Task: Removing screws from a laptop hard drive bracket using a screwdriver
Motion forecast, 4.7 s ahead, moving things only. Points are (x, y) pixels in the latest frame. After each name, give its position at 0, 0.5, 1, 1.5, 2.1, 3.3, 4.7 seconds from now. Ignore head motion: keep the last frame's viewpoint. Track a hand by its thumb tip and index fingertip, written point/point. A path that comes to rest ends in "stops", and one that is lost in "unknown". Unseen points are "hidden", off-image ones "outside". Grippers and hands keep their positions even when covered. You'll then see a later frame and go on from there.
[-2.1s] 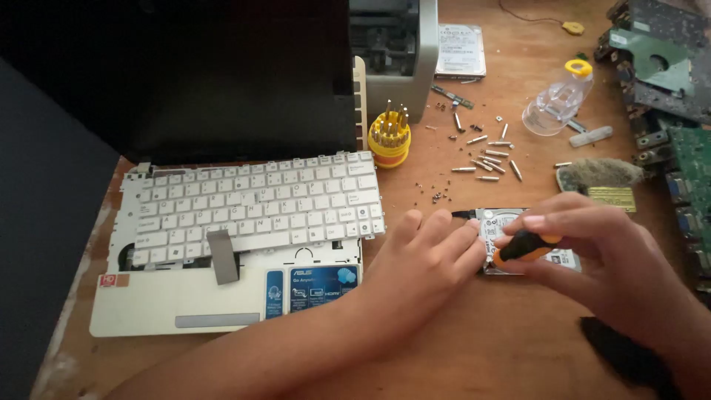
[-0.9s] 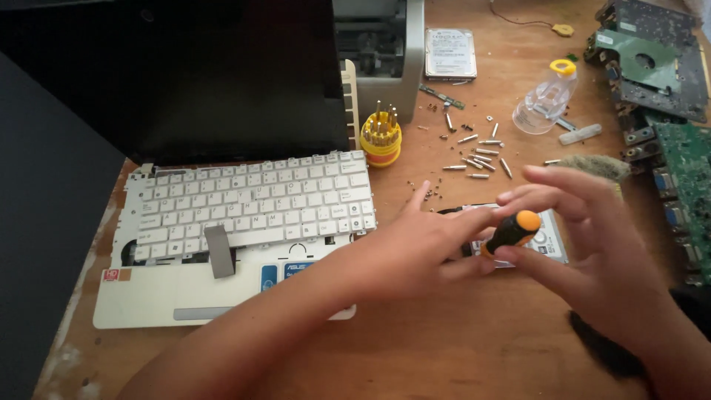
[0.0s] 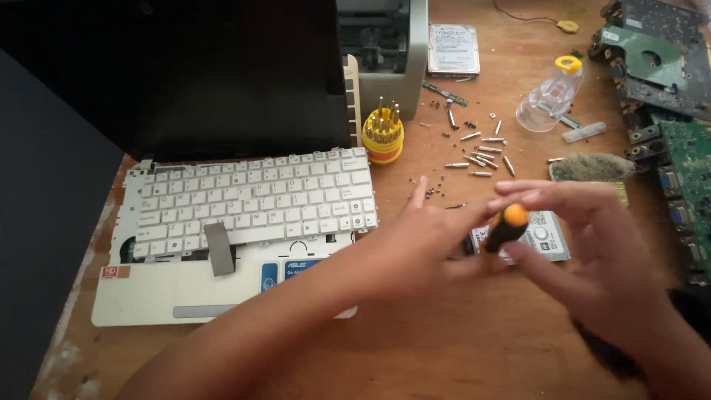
black and orange screwdriver: (505, 228) (520, 236) (517, 235) (519, 226) (510, 229) (533, 225) (586, 196)
left hand: (505, 263)/(511, 217) (505, 265)/(513, 219) (509, 272)/(514, 218) (503, 259)/(494, 240) (505, 265)/(515, 226) (477, 255)/(471, 256) (481, 246)/(488, 254)
right hand: (513, 252)/(534, 207) (531, 248)/(504, 218) (503, 260)/(507, 206) (525, 243)/(534, 209) (506, 255)/(519, 196) (512, 247)/(536, 187) (574, 224)/(590, 144)

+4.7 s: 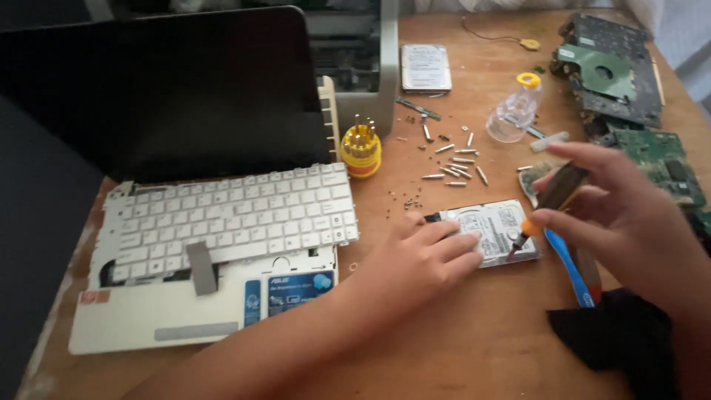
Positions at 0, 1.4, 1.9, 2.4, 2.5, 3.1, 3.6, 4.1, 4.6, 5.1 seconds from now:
black and orange screwdriver: (551, 202) (535, 240) (544, 237) (547, 242) (543, 235) (536, 233) (552, 224) (555, 215) stops
left hand: (458, 254)/(465, 261) (456, 265)/(471, 260) (468, 279)/(486, 249) (550, 266)/(529, 249) (539, 262)/(550, 222) (539, 264)/(533, 225) (527, 260)/(527, 230) (513, 246)/(515, 239) stops
right hand: (542, 229)/(552, 154) (530, 254)/(519, 218) (556, 259)/(530, 211) (549, 266)/(547, 225) (556, 252)/(542, 208) (533, 263)/(523, 216) (546, 247)/(533, 216) (546, 238)/(544, 210) (543, 238)/(538, 210) (543, 240)/(537, 209)

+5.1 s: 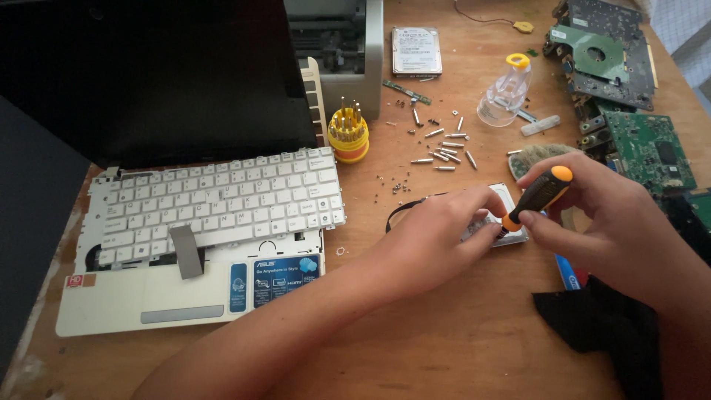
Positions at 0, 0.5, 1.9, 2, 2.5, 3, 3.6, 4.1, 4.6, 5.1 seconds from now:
black and orange screwdriver: (537, 197) (526, 201) (521, 195) (520, 198) (516, 193) (536, 188) (525, 193) (535, 192) (537, 202) (534, 206)
left hand: (499, 229)/(499, 220) (505, 234)/(502, 219) (509, 228)/(514, 208) (520, 234)/(500, 215) (510, 228)/(522, 192) (490, 243)/(492, 241) (485, 244)/(490, 238) (516, 228)/(525, 195) (518, 237)/(519, 221) (530, 239)/(511, 223)
right hand: (528, 221)/(524, 190) (527, 228)/(538, 171) (534, 214)/(520, 159) (514, 228)/(511, 166) (531, 211)/(524, 153) (524, 220)/(539, 146) (517, 221)/(524, 152) (535, 225)/(527, 158) (544, 229)/(535, 177) (521, 238)/(521, 186)

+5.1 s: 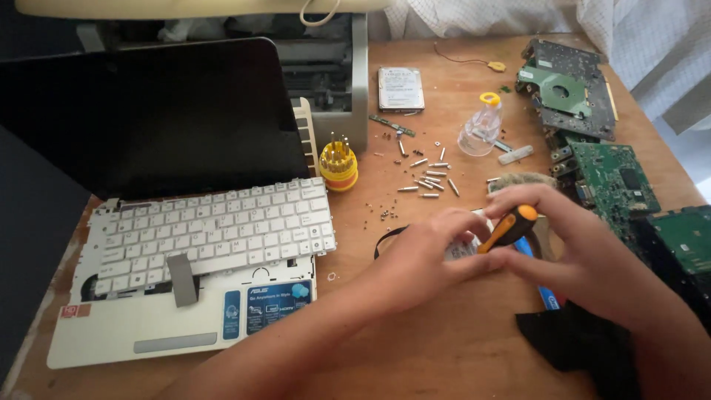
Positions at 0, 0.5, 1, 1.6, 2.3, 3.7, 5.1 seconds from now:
black and orange screwdriver: (507, 230) (531, 204) (536, 194) (533, 192) (547, 200) (543, 212) (534, 229)
left hand: (503, 260)/(487, 246) (454, 232)/(473, 213) (455, 247)/(448, 245) (381, 213)/(389, 209) (468, 273)/(494, 259) (471, 275)/(497, 260) (476, 261)/(504, 210)
right hand: (497, 259)/(494, 211) (516, 231)/(524, 185) (514, 215)/(535, 172) (515, 213)/(531, 172) (533, 217)/(563, 179) (530, 236)/(547, 193) (534, 250)/(559, 198)

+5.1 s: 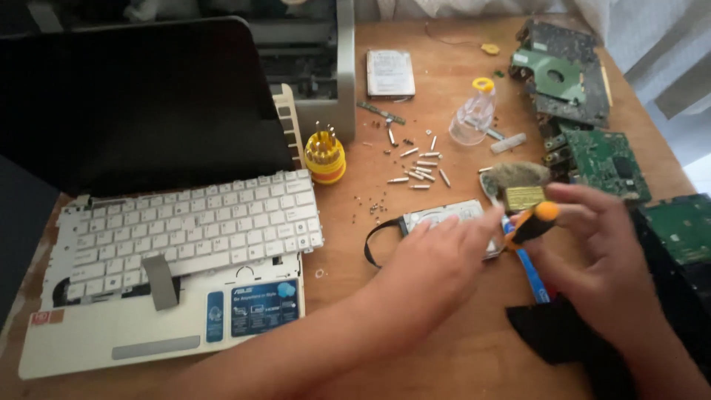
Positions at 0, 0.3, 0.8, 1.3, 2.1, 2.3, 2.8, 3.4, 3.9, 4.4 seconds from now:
black and orange screwdriver: (529, 226) (539, 209) (569, 222) (566, 217) (556, 215) (555, 210) (555, 218) (557, 219) (557, 227) (551, 225)
left hand: (469, 259)/(498, 206) (545, 234)/(556, 203) (546, 226)/(604, 205) (561, 223)/(608, 192) (581, 235)/(580, 193) (567, 218)/(596, 187) (566, 239)/(573, 205) (572, 235)/(595, 203) (575, 247)/(598, 185) (564, 244)/(549, 215)
right hand: (528, 247)/(555, 194) (535, 241)/(552, 209) (530, 238)/(540, 200) (540, 239)/(538, 218) (536, 240)/(539, 214) (540, 242)/(535, 219) (533, 239)/(540, 215) (535, 238)/(529, 207) (535, 247)/(539, 222) (531, 241)/(531, 213)

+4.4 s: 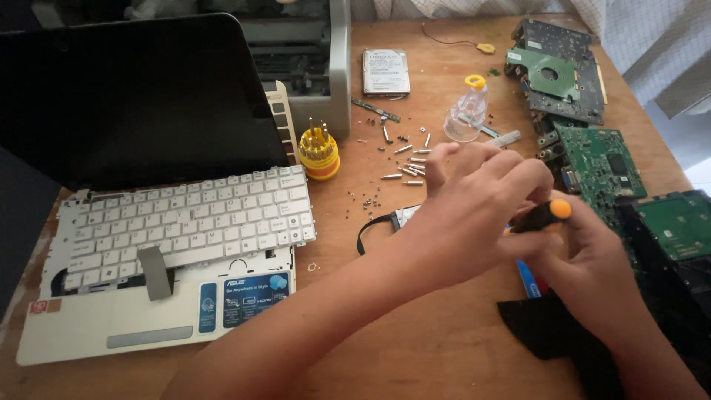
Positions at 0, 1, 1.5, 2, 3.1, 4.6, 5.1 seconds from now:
black and orange screwdriver: (540, 218) (546, 208) (573, 203) (592, 198) (596, 195) (607, 194) (607, 193)
left hand: (550, 235)/(535, 206) (484, 236)/(488, 237) (493, 235)/(491, 241) (487, 238)/(497, 241) (505, 234)/(511, 243) (488, 192)/(497, 191) (353, 202)/(372, 199)
right hand: (522, 236)/(523, 207) (520, 235)/(521, 209) (545, 229)/(550, 201) (558, 219)/(568, 194) (562, 215)/(576, 188) (573, 209)/(585, 186) (574, 209)/(586, 188)

